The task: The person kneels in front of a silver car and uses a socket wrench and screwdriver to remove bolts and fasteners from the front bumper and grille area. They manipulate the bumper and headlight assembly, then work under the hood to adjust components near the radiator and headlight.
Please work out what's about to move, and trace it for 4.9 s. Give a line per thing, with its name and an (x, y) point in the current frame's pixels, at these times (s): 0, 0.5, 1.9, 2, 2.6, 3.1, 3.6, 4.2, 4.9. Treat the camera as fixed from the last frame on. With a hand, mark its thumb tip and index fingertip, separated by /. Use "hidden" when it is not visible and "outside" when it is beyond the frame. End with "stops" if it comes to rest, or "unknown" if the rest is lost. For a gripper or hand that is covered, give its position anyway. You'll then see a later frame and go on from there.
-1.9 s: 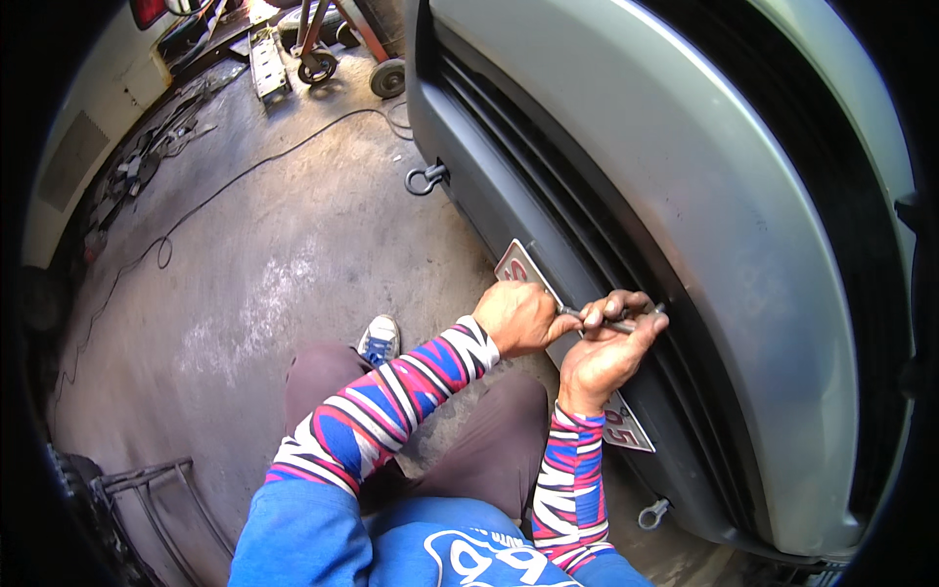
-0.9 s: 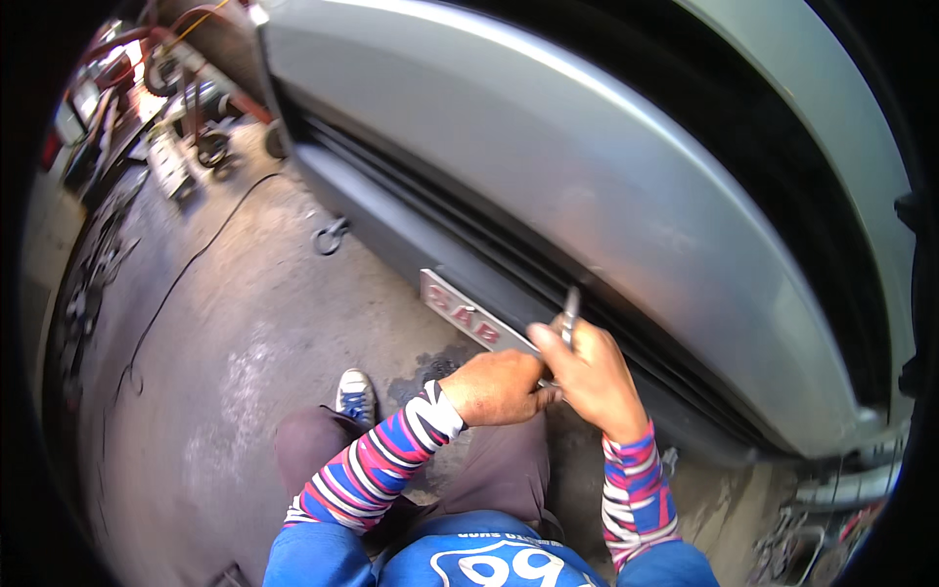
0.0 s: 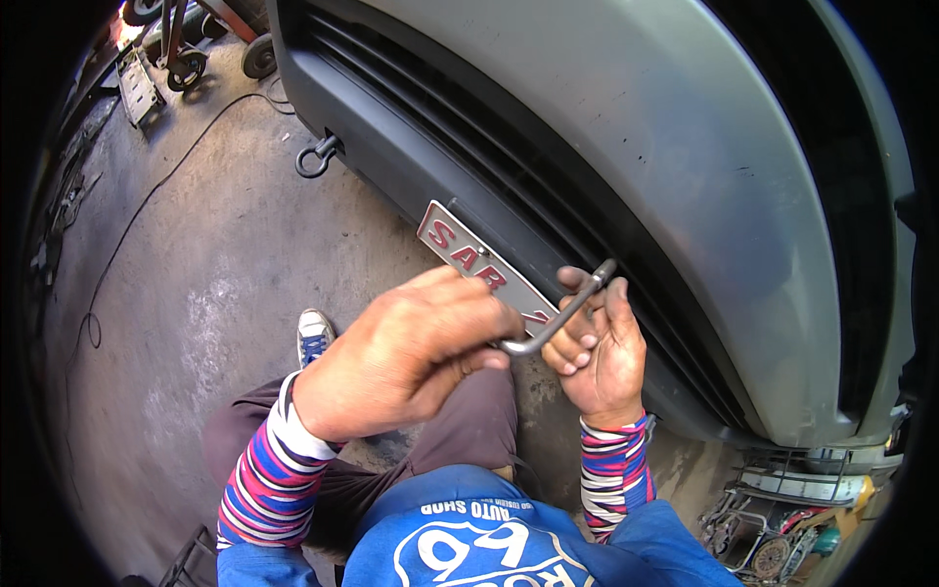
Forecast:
L-shaped metal socket wrench: (555, 323) (572, 309) (551, 309) (559, 313) (572, 320) (560, 314) (558, 306) (560, 309) (574, 311)
left hand: (505, 365)/(507, 332) (521, 366)/(517, 349) (549, 400)/(511, 343) (561, 398)/(521, 351) (526, 374)/(489, 332) (548, 377)/(542, 363) (487, 304)/(548, 349) (553, 355)/(549, 374) (548, 351)/(534, 336)
right hand: (631, 281)/(562, 283) (618, 257)/(586, 267) (618, 238)/(585, 262) (618, 239)/(584, 262) (620, 248)/(585, 271) (613, 242)/(581, 252) stops

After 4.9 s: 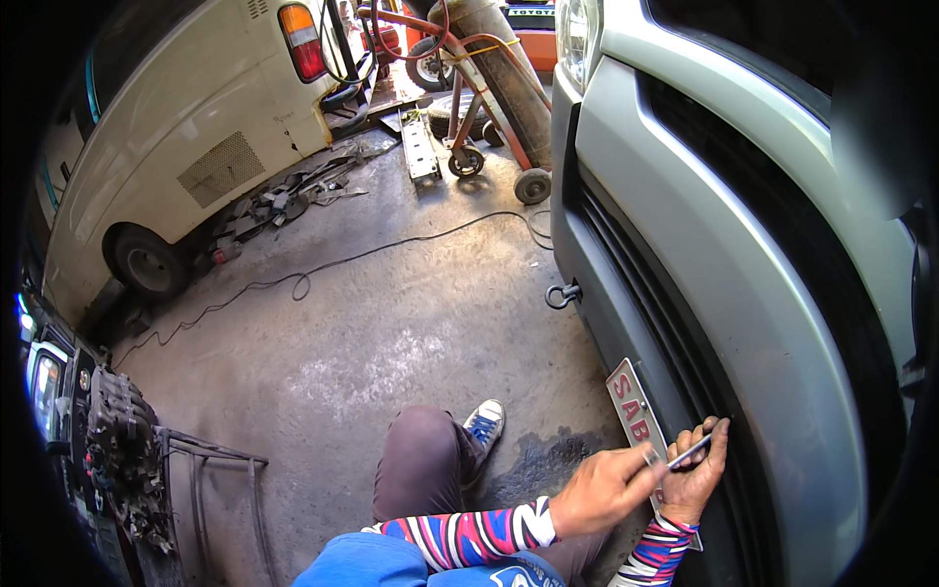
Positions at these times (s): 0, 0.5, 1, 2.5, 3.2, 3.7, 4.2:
left hand: (651, 471)/(647, 462) (619, 469)/(610, 433) (645, 482)/(669, 513) (634, 459)/(656, 490) (654, 455)/(659, 482) (644, 497)/(637, 465) (631, 458)/(669, 491)
right hand: (731, 421)/(706, 422) (721, 432)/(692, 439) (728, 422)/(704, 424) (726, 423)/(700, 421) (730, 428)/(698, 426) (717, 427)/(698, 436) (724, 424)/(696, 422)

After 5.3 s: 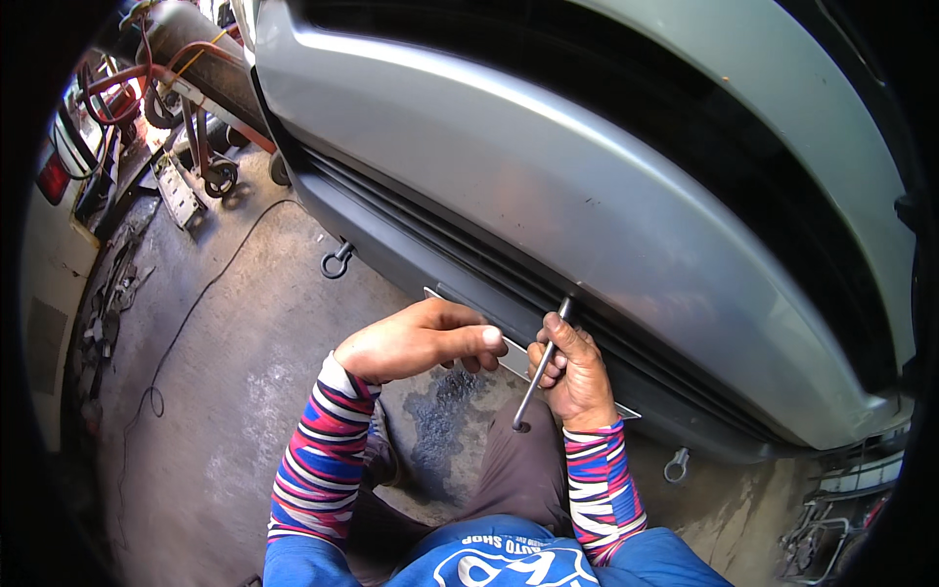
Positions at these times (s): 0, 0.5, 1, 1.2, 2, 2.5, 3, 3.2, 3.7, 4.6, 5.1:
L-shaped metal socket wrench: (540, 368) (542, 362) (541, 340) (541, 334) (549, 334) (552, 358) (502, 367) (476, 345) hidden hidden hidden
left hand: (504, 334)/(500, 354) (555, 370)/(533, 388) (544, 358)/(523, 366) (539, 355)/(524, 376) (562, 358)/(537, 380) (547, 381)/(525, 397) (488, 391)/(482, 370) (446, 367)/(456, 343) (408, 301)/(409, 294) (301, 145)/(303, 140) (299, 149)/(294, 138)
right hand: (557, 312)/(543, 337) (580, 306)/(537, 315) (565, 307)/(552, 326) (582, 321)/(576, 311) (603, 307)/(581, 312) (600, 312)/(594, 341) (569, 323)/(541, 332) (572, 309)/(546, 317) (433, 316)/(447, 334) (337, 234)/(344, 224) (329, 221)/(334, 212)

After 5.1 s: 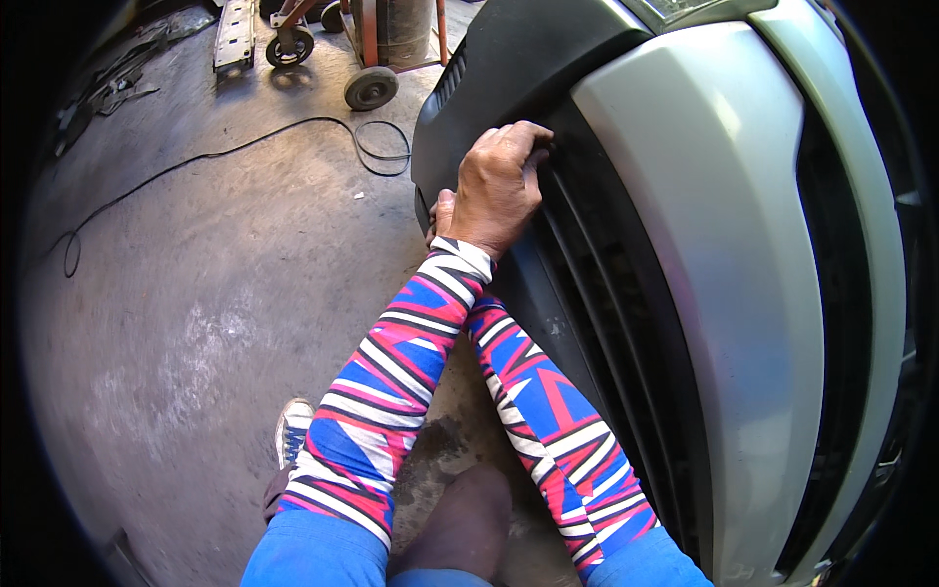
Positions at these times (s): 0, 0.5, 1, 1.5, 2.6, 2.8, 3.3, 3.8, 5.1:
L-shaped metal socket wrench: hidden hidden hidden hidden (573, 27) (538, 37) (470, 149) (455, 138) (474, 148)
left hand: (536, 150)/(544, 134) (534, 143)/(534, 133) (553, 152)/(543, 154) (558, 156)/(537, 155) (531, 137)/(535, 144) (528, 127)/(542, 145) (481, 161)/(518, 175) (411, 155)/(406, 189) (441, 156)/(445, 143)
right hand: (456, 234)/(459, 222) (466, 246)/(472, 228) (473, 254)/(476, 234) (488, 257)/(474, 245) (507, 52)/(569, 51) (515, 72)/(539, 83) (460, 143)/(462, 144) (466, 96)/(431, 124) (530, 123)/(499, 141)

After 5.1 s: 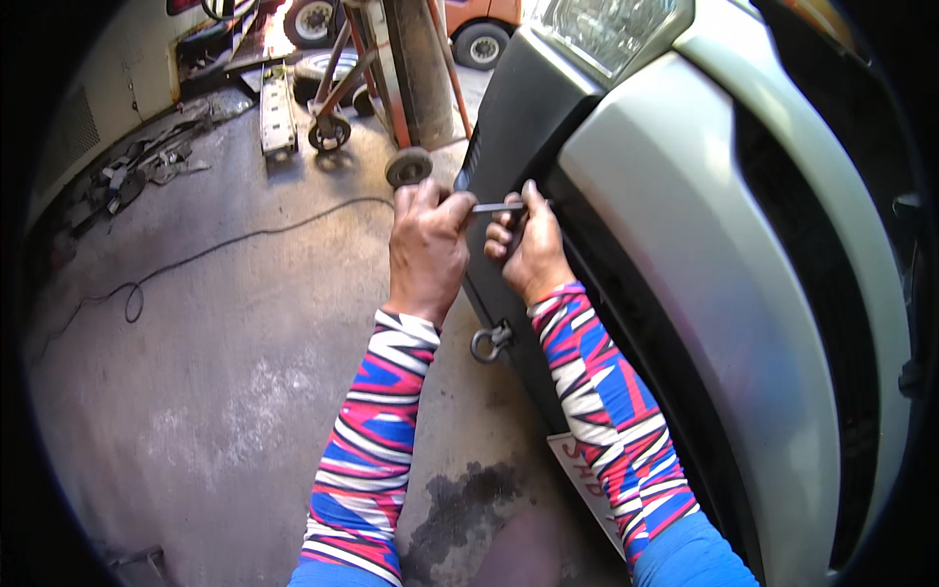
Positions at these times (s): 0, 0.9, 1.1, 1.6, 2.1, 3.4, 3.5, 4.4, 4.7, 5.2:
L-shaped metal socket wrench: (490, 208) (474, 220) (461, 220) (457, 211) (467, 220) (482, 202) (489, 204) (491, 203) (493, 202) (492, 212)
left hand: (464, 217)/(466, 207) (429, 191)/(440, 198) (414, 209)/(433, 221) (440, 229)/(439, 205) (442, 196)/(434, 236) (466, 215)/(435, 190) (475, 217)/(453, 195) (462, 203)/(468, 200) (457, 222)/(464, 204) (414, 204)/(424, 211)
right hand: (533, 182)/(510, 201) (519, 187)/(499, 205) (521, 191)/(494, 202) (514, 182)/(490, 194) (523, 189)/(496, 194) (521, 174)/(519, 207) (521, 177)/(516, 206) (530, 181)/(498, 192) (534, 183)/(510, 196) (516, 181)/(521, 212)

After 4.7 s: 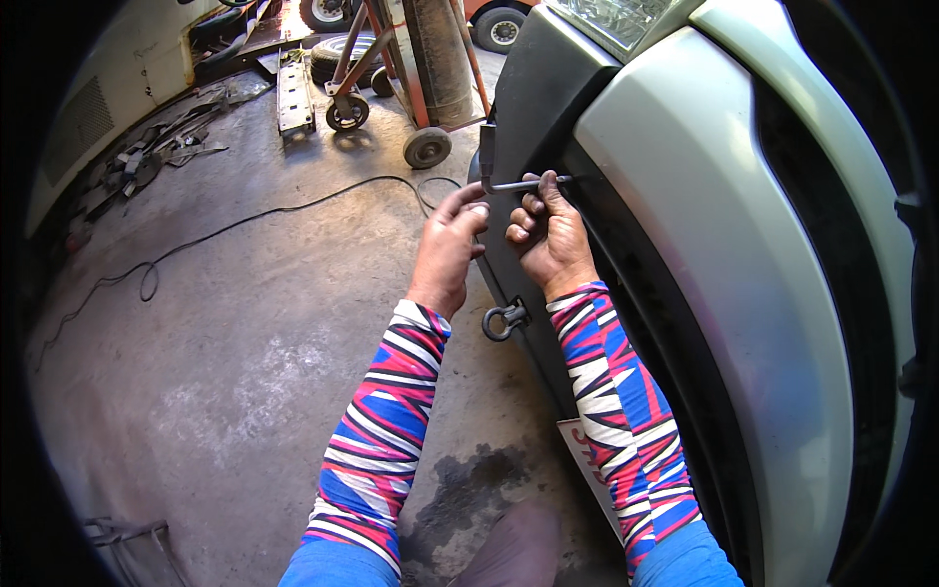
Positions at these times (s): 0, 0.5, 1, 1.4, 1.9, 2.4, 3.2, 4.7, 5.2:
L-shaped metal socket wrench: (514, 186) (512, 197) (511, 203) (515, 198) (517, 211) (520, 209) (531, 239) (545, 586) outside
left hand: (476, 206)/(483, 188) (432, 187)/(443, 195) (463, 163)/(474, 185) (504, 197)/(480, 179) (474, 151)/(466, 162) (513, 213)/(506, 230) (517, 203)/(509, 200) (493, 141)/(477, 130) (488, 134)/(481, 128)
right hand: (555, 168)/(531, 181) (537, 166)/(542, 198) (554, 174)/(532, 183) (554, 159)/(551, 197) (553, 173)/(536, 191) (568, 176)/(537, 182) (557, 181)/(544, 200) (537, 583)/outside outside

